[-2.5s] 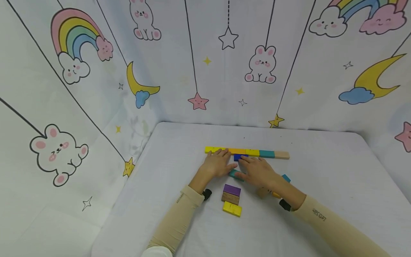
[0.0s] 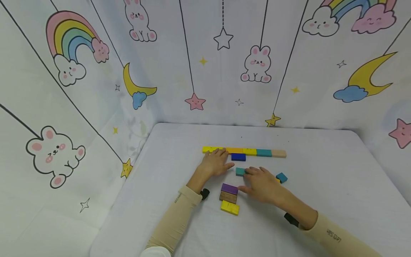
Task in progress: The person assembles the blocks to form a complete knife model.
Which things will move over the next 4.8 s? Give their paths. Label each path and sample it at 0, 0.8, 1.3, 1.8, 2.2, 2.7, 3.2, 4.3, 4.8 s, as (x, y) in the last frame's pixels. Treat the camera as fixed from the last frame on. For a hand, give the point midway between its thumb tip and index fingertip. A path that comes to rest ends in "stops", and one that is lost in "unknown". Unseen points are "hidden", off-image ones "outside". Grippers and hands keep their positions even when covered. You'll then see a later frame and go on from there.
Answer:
teal rectangular block: (243, 172) (250, 169) (253, 166) (254, 164) (254, 163) (253, 159) hidden (254, 158) (254, 158)
right hand: (243, 184) (250, 182) (250, 177) (251, 175) (251, 174) (250, 171) unknown

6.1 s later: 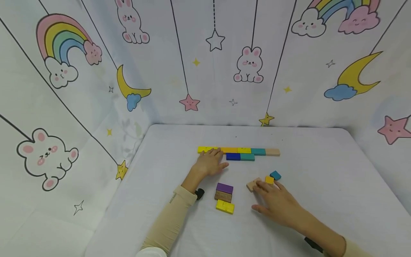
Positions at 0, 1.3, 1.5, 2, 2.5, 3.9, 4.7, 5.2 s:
light natural wood block: (254, 184) (255, 172) (257, 170) (259, 167) (261, 164) (261, 158) stops
right hand: (255, 199) (255, 186) (256, 185) (259, 181) (259, 177) (258, 171) stops

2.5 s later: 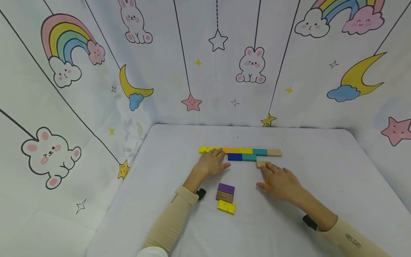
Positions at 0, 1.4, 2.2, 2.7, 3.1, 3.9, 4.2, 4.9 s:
right hand: (261, 178) (260, 171) (260, 170) (261, 170) (269, 176) (277, 188) (277, 188) (274, 179)

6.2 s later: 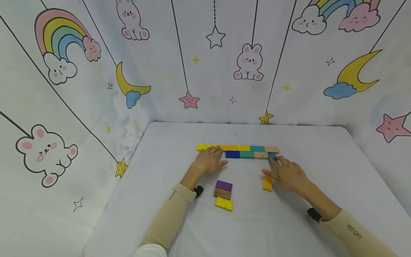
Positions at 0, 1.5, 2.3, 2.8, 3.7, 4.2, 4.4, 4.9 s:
orange rectangular block: (268, 183) (268, 183) (267, 181) (264, 178) (253, 173) (247, 171) (244, 170) (238, 167)
right hand: (268, 166) (270, 178) (273, 195) (267, 196) (256, 192) (250, 191) (248, 190) (243, 187)

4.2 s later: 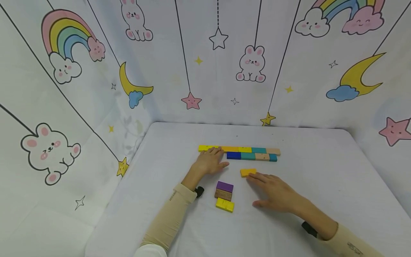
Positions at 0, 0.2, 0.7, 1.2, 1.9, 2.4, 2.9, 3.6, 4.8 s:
orange rectangular block: (249, 173) (246, 171) (240, 168) (238, 166) (235, 163) stops
right hand: (251, 193) (249, 192) (244, 188) unknown

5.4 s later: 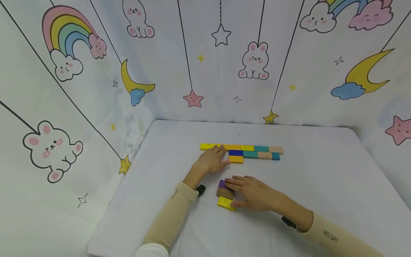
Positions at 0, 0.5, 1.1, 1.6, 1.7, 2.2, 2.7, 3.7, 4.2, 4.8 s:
purple rectangular block: (226, 184) (229, 185) (236, 184) (243, 181) (244, 180) (246, 178) (247, 177) (251, 169) (251, 166) (251, 163)
right hand: (229, 196) (231, 195) (239, 193) (245, 189) (246, 189) (250, 184) (251, 181) (255, 173) (254, 169) (253, 167)

